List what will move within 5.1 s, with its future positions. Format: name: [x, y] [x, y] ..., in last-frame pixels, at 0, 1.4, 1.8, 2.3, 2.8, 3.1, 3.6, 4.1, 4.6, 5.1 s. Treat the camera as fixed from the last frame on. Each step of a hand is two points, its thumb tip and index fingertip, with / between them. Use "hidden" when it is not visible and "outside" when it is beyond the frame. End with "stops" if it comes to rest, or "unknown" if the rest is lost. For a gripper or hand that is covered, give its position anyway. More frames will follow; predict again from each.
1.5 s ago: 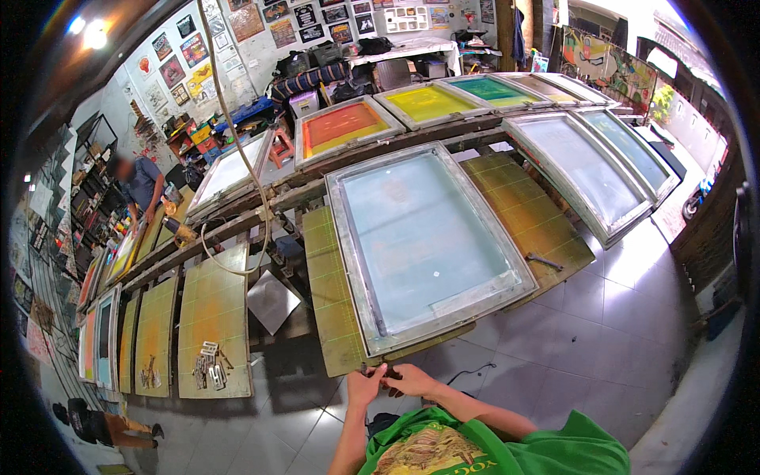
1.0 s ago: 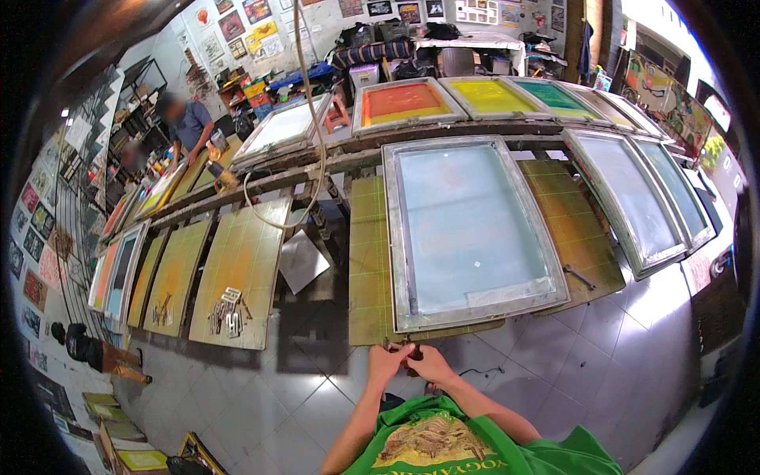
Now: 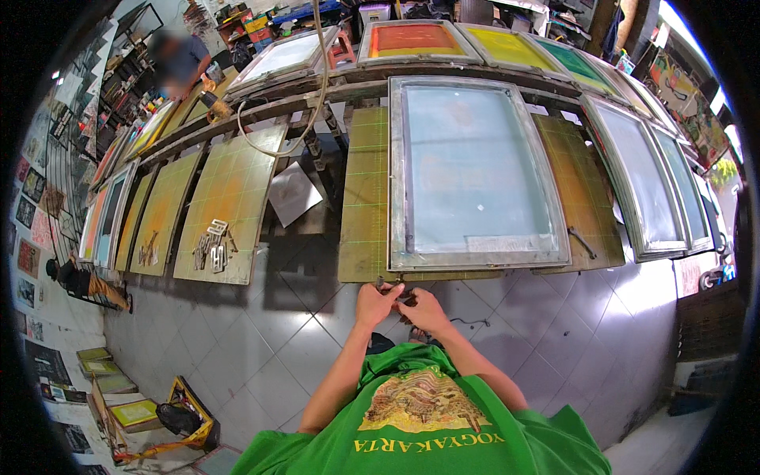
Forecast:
right hand: [397, 303]/[406, 302] [398, 306]/[393, 310] stops

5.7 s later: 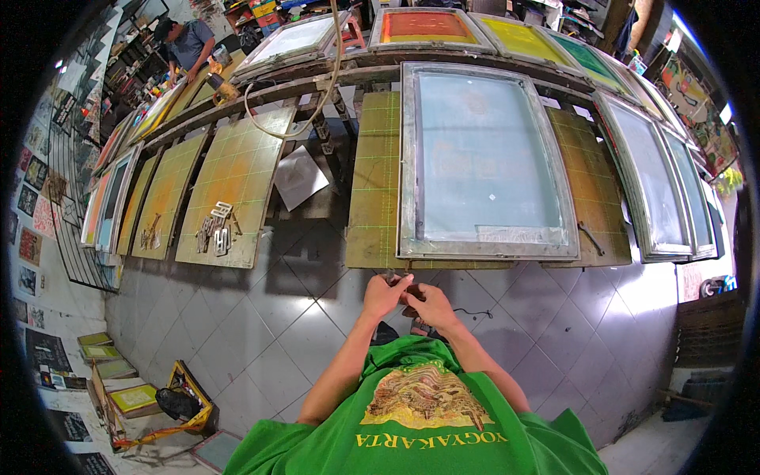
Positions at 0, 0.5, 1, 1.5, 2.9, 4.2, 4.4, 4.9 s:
L-shaped socket wrench: [412, 293] [409, 292] [415, 291] [419, 296] [420, 323] [345, 263] [343, 281] [350, 268]
slotted metal bracket with bolt: [394, 279] [392, 277] [397, 277] [398, 280] [216, 230] hidden hidden hidden
left hand: [413, 277]/[407, 290] [410, 275]/[406, 285] [413, 276]/[405, 286] [415, 284]/[406, 290] [220, 228]/[216, 233] [353, 239]/[360, 250] [349, 235]/[357, 244] [358, 229]/[358, 247]
right hand: [405, 294]/[405, 298] [402, 293]/[402, 296] [410, 292]/[408, 296] [406, 296]/[413, 297] [412, 319]/[416, 321] [559, 237]/[578, 232] [548, 226]/[569, 223] [556, 215]/[575, 218]

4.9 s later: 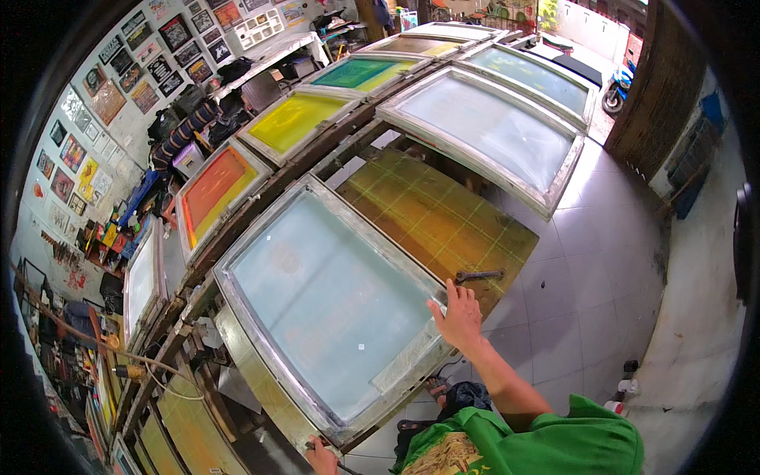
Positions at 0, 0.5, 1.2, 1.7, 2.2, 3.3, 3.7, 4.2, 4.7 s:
light blue screen-printing frame: [329, 303] [332, 308] [384, 313] [524, 233] [544, 161] [498, 139] [515, 134] [515, 134] hidden
L-shaped socket wrench: [330, 460] [330, 461] [317, 463] [448, 392] [536, 295] [565, 219] [633, 257] [655, 337] hidden
left hand: [308, 434]/[321, 440] [303, 434]/[313, 446] [322, 452]/[327, 454] [456, 368]/[449, 379] [527, 257]/[530, 282] [564, 204]/[561, 224] [628, 258]/[608, 261] [662, 352]/[641, 365] [636, 432]/[621, 429]
right hand: [430, 303]/[451, 280] [436, 286]/[457, 288] [524, 341]/[525, 345] [632, 269]/[627, 278] [628, 180]/[626, 190] [573, 104]/[567, 104] [609, 188]/[599, 182] [653, 339]/[650, 345] [553, 313]/[552, 305]

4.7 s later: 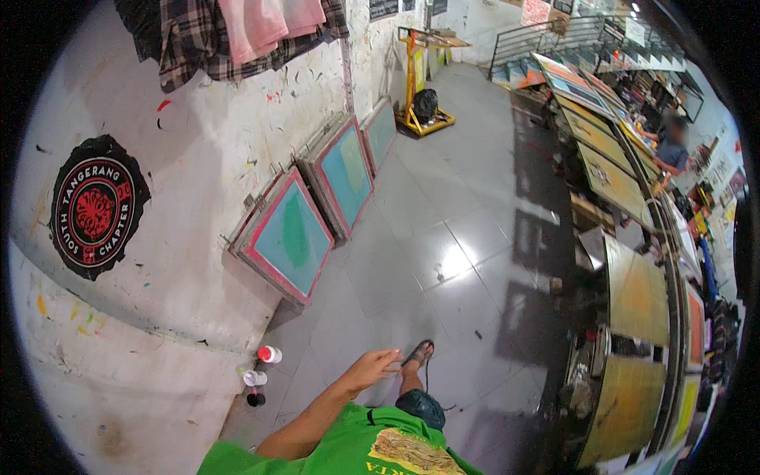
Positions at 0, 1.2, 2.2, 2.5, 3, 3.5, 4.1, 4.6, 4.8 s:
grey-green screen-printing frame: [380, 133] [380, 133] [380, 133] [380, 133] [380, 133] [391, 135] [412, 120] [475, 99] [506, 82]
L-shaped socket wrench: hidden [504, 257] [496, 165] hidden hidden hidden [463, 133] [461, 111] [482, 100]
left hand: [395, 350]/[398, 351] [395, 141]/[394, 154] [408, 104]/[404, 113] [388, 120]/[381, 125] [385, 130]/[371, 126] [386, 135]/[381, 134] [408, 116]/[405, 113] [460, 91]/[460, 89] [488, 78]/[487, 77]
right hand: [464, 446]/[461, 453] [494, 260]/[499, 264] [494, 161]/[493, 170] [487, 152]/[492, 161] [477, 136]/[479, 141] [465, 136]/[467, 141] [457, 132]/[463, 135] [453, 103]/[462, 114] [465, 94]/[479, 99]

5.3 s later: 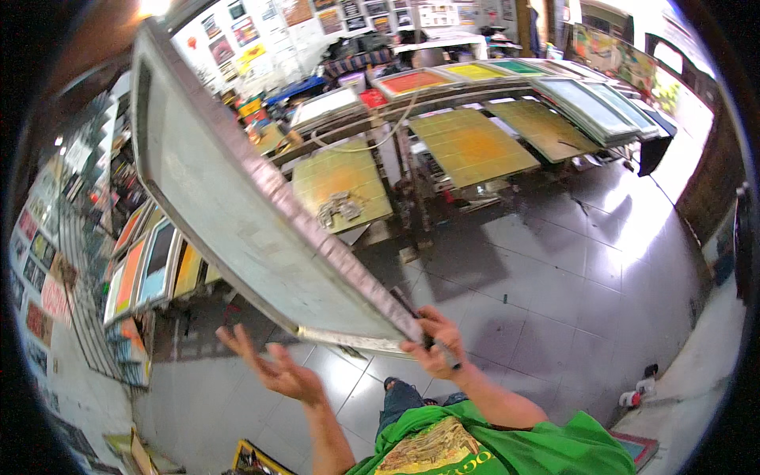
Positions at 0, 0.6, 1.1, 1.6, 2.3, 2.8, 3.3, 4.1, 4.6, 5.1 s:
grey-green screen-printing frame: [243, 214] [487, 169] [516, 177] [490, 135] stops
L-shaped socket wrench: [425, 329] [594, 260] [594, 219] [560, 151] [552, 140] [539, 147] [535, 150] [530, 156] stops
left hand: [271, 346]/[237, 330] [394, 240]/[402, 263] [454, 205]/[456, 228] [463, 157]/[467, 176] [474, 154]/[462, 158] [500, 146]/[492, 141] [500, 147]/[496, 144] [507, 149]/[503, 146] [513, 151]/[508, 143] [516, 148]/[512, 144]
right hand: [397, 353]/[404, 327] [582, 246]/[585, 262] [587, 212]/[591, 218] [554, 150]/[559, 147] [546, 137]/[549, 132] [540, 145]/[543, 150] [536, 150]/[543, 153] stops

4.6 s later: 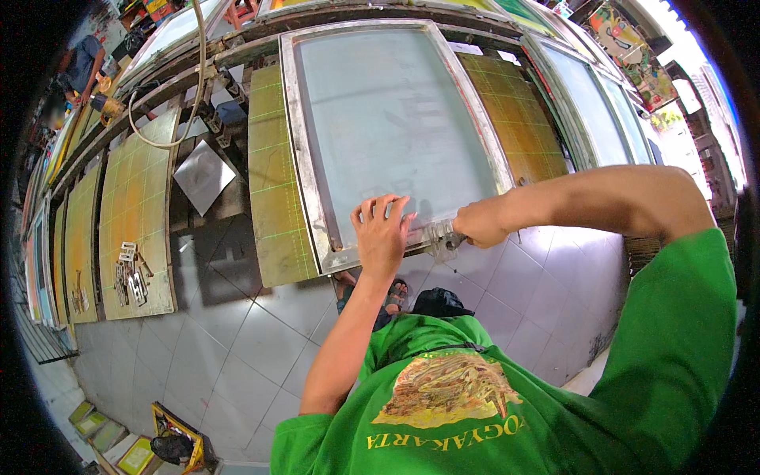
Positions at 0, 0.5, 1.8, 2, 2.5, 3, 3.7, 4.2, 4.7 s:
L-shaped socket wrench: [452, 237] [445, 231] [475, 225] [469, 220] [460, 224] [458, 227] [456, 236] [448, 211] [460, 214]
left hand: [412, 216]/[405, 199] [417, 220]/[413, 208] [446, 230]/[456, 216] [452, 234]/[459, 216] [463, 201]/[439, 231] [476, 249]/[420, 255] [475, 244]/[419, 267] [468, 226]/[460, 258] [473, 222]/[505, 233]
right hand: [474, 238]/[471, 237] [463, 238]/[465, 230] [502, 225]/[470, 205] [484, 216]/[456, 210] [453, 210]/[445, 205] [455, 220]/[436, 218] [441, 224]/[436, 229] [437, 216]/[425, 230] [456, 250]/[474, 233]

